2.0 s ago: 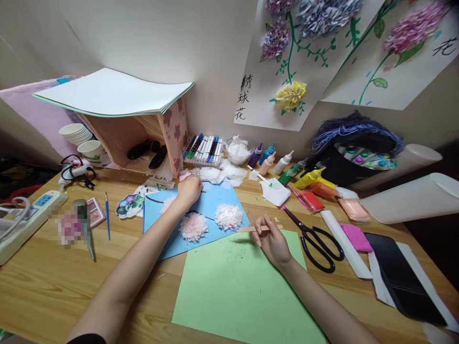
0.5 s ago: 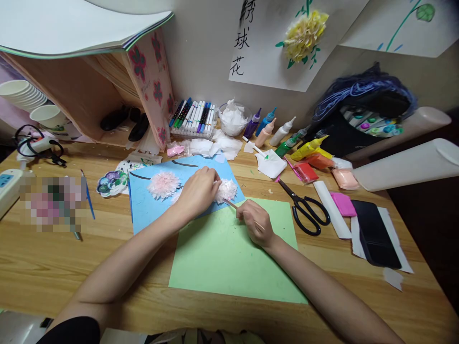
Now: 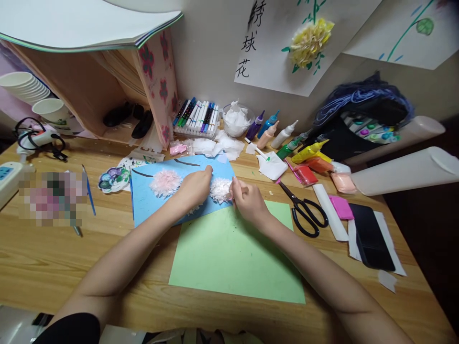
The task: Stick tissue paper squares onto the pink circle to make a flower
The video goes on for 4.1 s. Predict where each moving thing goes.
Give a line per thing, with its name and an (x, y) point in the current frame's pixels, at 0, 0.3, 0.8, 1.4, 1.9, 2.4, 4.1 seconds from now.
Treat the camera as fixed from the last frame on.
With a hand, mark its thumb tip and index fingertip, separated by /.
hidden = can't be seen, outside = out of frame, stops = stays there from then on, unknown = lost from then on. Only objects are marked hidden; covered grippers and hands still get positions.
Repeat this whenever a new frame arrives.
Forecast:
flat wooden craft stick: (237, 188) (235, 180) (262, 199) (245, 203) (242, 190) (251, 213) (257, 200)
left hand: (211, 177)/(209, 176) (210, 177)/(210, 176) (204, 181)/(210, 177) (203, 182)/(211, 176) (203, 184)/(211, 179) (203, 184)/(212, 179) (237, 166)/(241, 168)
right hand: (232, 179)/(233, 199) (223, 169)/(230, 193) (270, 190)/(260, 204) (246, 195)/(243, 211) (235, 180)/(236, 200) (255, 211)/(247, 222) (262, 191)/(251, 203)

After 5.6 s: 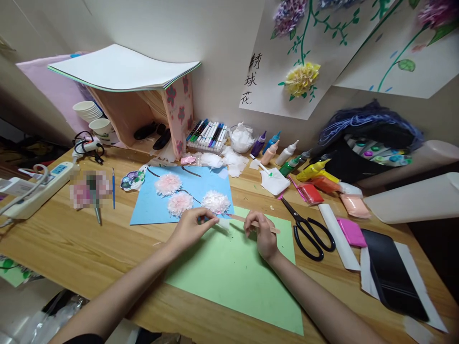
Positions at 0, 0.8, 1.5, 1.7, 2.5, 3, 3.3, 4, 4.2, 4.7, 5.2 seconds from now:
flat wooden craft stick: (252, 224) (235, 224) (225, 194) (223, 189) (259, 209) (257, 211) (258, 212) (258, 221) (255, 225) (240, 225) (245, 228)
white tissue square: (223, 223) (221, 213) (216, 205) (216, 205) hidden hidden hidden hidden hidden hidden hidden
white tissue square: hidden hidden hidden hidden hidden (220, 159) (218, 159) (220, 189) (221, 226) (218, 215) (221, 216)
left hand: (217, 219)/(216, 223) (209, 195)/(210, 195) (206, 187)/(208, 179) (203, 190)/(209, 180) (213, 174)/(213, 166) (215, 159)/(216, 161) (216, 154)/(217, 155) (216, 185)/(216, 191) (217, 217)/(218, 220) (216, 221)/(217, 223) (219, 210)/(219, 212)
right hand: (259, 213)/(247, 228) (237, 223)/(233, 232) (217, 185)/(220, 204) (214, 183)/(221, 203) (265, 201)/(254, 212) (264, 201)/(253, 213) (264, 202)/(253, 213) (265, 214)/(252, 227) (260, 220)/(249, 234) (239, 223)/(233, 232) (245, 225)/(237, 234)

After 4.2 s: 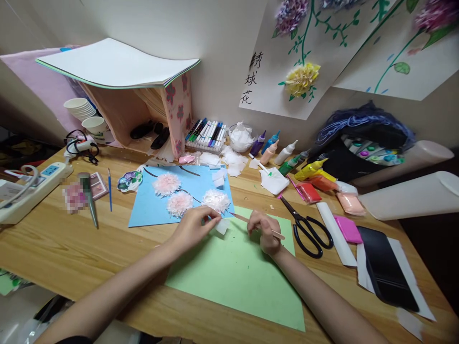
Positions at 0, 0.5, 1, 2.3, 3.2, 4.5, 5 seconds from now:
flat wooden craft stick: (257, 225) (241, 225) (247, 228) (237, 194) (257, 215) (250, 195) (261, 188)
white tissue square: (222, 226) (219, 215) (222, 216) (226, 205) hidden hidden hidden
white tissue square: hidden hidden hidden hidden hidden (235, 186) (222, 194)
white tissue square: hidden hidden hidden hidden hidden (239, 184) (238, 193)
left hand: (219, 217)/(220, 220) (217, 221)/(218, 223) (220, 210)/(219, 212) (197, 190)/(201, 190) (223, 183)/(219, 180) (237, 184)/(234, 177) (223, 193)/(225, 184)
right hand: (262, 219)/(251, 233) (241, 223)/(235, 232) (247, 225)/(239, 234) (229, 184)/(229, 201) (261, 206)/(252, 220) (241, 191)/(243, 191) (253, 186)/(255, 184)

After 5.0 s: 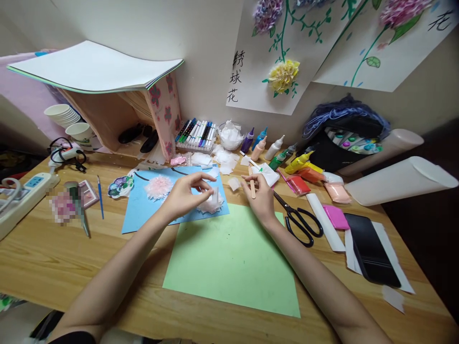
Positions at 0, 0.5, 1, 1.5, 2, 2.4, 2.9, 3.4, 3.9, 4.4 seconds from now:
flat wooden craft stick: (252, 184) (225, 221) (222, 217) (226, 224) (222, 222) (216, 214) (201, 190) (219, 216) (246, 211) (246, 214)
white tissue square: (214, 194) (204, 228) (207, 220) (205, 214) (202, 210) (205, 211) hidden hidden hidden hidden
left hand: (214, 193)/(216, 183) (199, 224)/(206, 218) (202, 216)/(205, 212) (200, 211)/(204, 206) (200, 207)/(202, 201) (195, 184)/(198, 177) (193, 189)/(199, 188) (196, 189)/(200, 186) (208, 181)/(207, 178) (206, 172)/(206, 174)
right hand: (244, 183)/(246, 182) (235, 219)/(231, 233) (225, 218)/(221, 228) (232, 223)/(226, 235) (225, 222)/(222, 232) (219, 208)/(221, 226) (194, 179)/(199, 200) (222, 208)/(223, 227) (253, 200)/(243, 217) (251, 205)/(241, 222)

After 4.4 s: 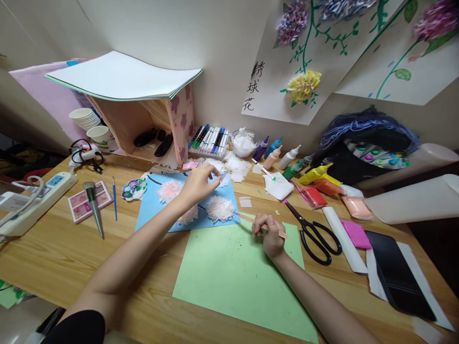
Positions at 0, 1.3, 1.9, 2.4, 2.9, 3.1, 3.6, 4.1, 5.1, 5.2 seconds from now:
flat wooden craft stick: (261, 226) (240, 234) (232, 206) (238, 207) (264, 207) (258, 205) (268, 212) (240, 230) (249, 230) (252, 239)
white tissue square: (245, 202) (245, 202) hidden hidden (248, 208) (248, 209) (244, 213) (228, 236) (226, 224) (226, 225)
white tissue square: (223, 179) (221, 220) (222, 215) (225, 215) hidden hidden hidden hidden hidden hidden
left hand: (220, 179)/(220, 181) (206, 199)/(215, 195) (203, 197)/(213, 192) (205, 197)/(214, 193) (209, 191)/(216, 187) (233, 195)/(233, 194) (238, 213)/(235, 215) (223, 234)/(221, 239) (219, 218)/(217, 223) (219, 218)/(217, 223)
right hand: (267, 217)/(256, 234) (241, 231)/(237, 245) (225, 195)/(228, 217) (230, 194)/(232, 214) (255, 211)/(258, 210) (251, 208)/(254, 210) (264, 214)/(260, 218) (251, 230)/(242, 243) (263, 231)/(252, 246) (263, 237)/(251, 250)

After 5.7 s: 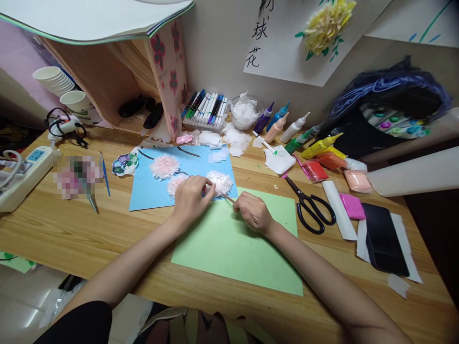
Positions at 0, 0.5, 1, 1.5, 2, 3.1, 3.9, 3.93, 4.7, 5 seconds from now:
flat wooden craft stick: (239, 206) (238, 174) (256, 192) (262, 195) (258, 194) (239, 217) (250, 226) (247, 226) (232, 209) (232, 210)
white tissue square: (221, 194) (226, 185) hidden hidden hidden hidden hidden hidden hidden hidden
white tissue square: (218, 155) (218, 155) (218, 155) (217, 156) (219, 154) (214, 201) (219, 208) (219, 207) (214, 198) (214, 198)
left hand: (212, 184)/(210, 188) (207, 167)/(209, 164) (206, 166)/(208, 163) (209, 160)/(210, 164) (216, 160)/(214, 160) (211, 199)/(211, 199) (215, 204)/(215, 204) (215, 203)/(215, 204) (197, 187)/(205, 179) (198, 186)/(204, 179)
right hand: (242, 206)/(237, 217) (235, 154)/(233, 178) (261, 178)/(251, 199) (276, 183)/(261, 201) (271, 187)/(256, 205) (245, 220)/(241, 227) (256, 230)/(253, 237) (254, 231)/(250, 237) (232, 213)/(232, 220) (233, 212)/(233, 220)

